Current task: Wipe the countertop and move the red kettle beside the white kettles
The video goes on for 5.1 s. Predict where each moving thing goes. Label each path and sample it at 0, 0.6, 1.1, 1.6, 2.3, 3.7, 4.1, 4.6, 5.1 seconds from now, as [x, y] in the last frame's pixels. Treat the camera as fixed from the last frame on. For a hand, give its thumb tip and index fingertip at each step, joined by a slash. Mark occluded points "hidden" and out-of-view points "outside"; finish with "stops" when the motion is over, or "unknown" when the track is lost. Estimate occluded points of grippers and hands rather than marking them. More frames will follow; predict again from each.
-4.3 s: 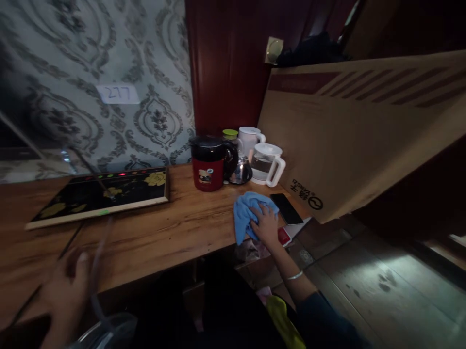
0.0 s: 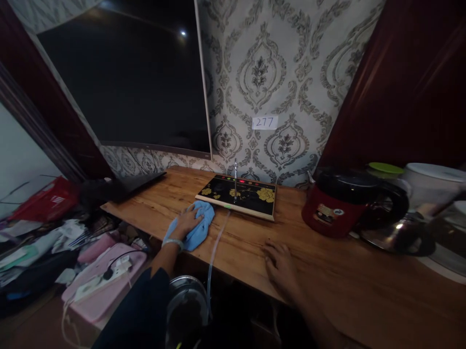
blue cleaning cloth: [194, 225] [175, 249] [232, 233] [252, 223] [263, 215] [251, 238] [266, 252] [233, 266] [300, 251]
left hand: [201, 217]/[200, 211] [172, 241]/[173, 237] [230, 222]/[233, 213] [264, 222]/[269, 212] [278, 211]/[277, 201] [261, 237]/[256, 222] [274, 258]/[280, 242] [242, 274]/[243, 251] [304, 251]/[293, 224]
right hand: [269, 257]/[260, 249] [269, 256]/[260, 248] [287, 261]/[276, 251] [292, 268]/[281, 260] [293, 267]/[282, 262] [293, 267]/[283, 261] [296, 266]/[288, 259] [297, 267]/[290, 258] [335, 254]/[328, 237]

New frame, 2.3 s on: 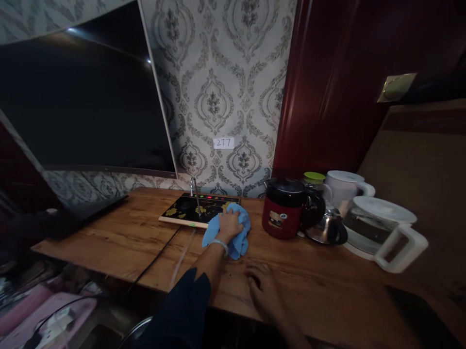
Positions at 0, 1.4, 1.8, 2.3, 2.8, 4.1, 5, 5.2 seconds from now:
blue cleaning cloth: [231, 231] [219, 256] [233, 268] [199, 292] [258, 261] [299, 296] [235, 253] [235, 253]
left hand: [240, 225]/[239, 215] [225, 253]/[221, 238] [236, 273]/[242, 255] [203, 298]/[206, 272] [256, 260]/[247, 236] [217, 257]/[218, 253] [214, 255]/[207, 236] [217, 253]/[210, 233]
right hand: [252, 279]/[243, 276] [253, 278]/[244, 275] [255, 277]/[248, 271] [255, 278]/[249, 271] [277, 258]/[274, 243] [297, 301]/[292, 280] [321, 309]/[312, 297] outside

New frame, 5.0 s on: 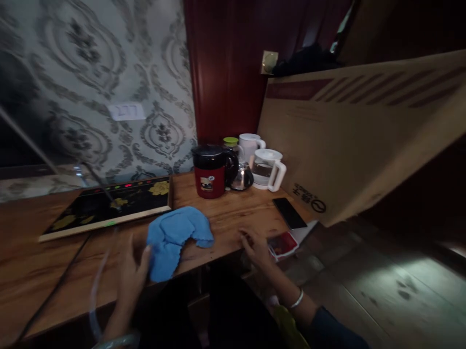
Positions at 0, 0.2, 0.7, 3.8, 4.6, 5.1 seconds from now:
black smartphone: [289, 212] [289, 212] [289, 212] [299, 225] [203, 261] [173, 289]
left hand: [148, 246]/[134, 233] [150, 242]/[138, 227] [159, 243]/[143, 221] [160, 244]/[154, 234] [181, 268]/[200, 266] [155, 288]/[182, 284]
right hand: [243, 236]/[237, 232] [290, 240]/[288, 241] [307, 228]/[305, 230] [313, 231]/[306, 230] [222, 262]/[205, 269] [191, 291]/[174, 292]

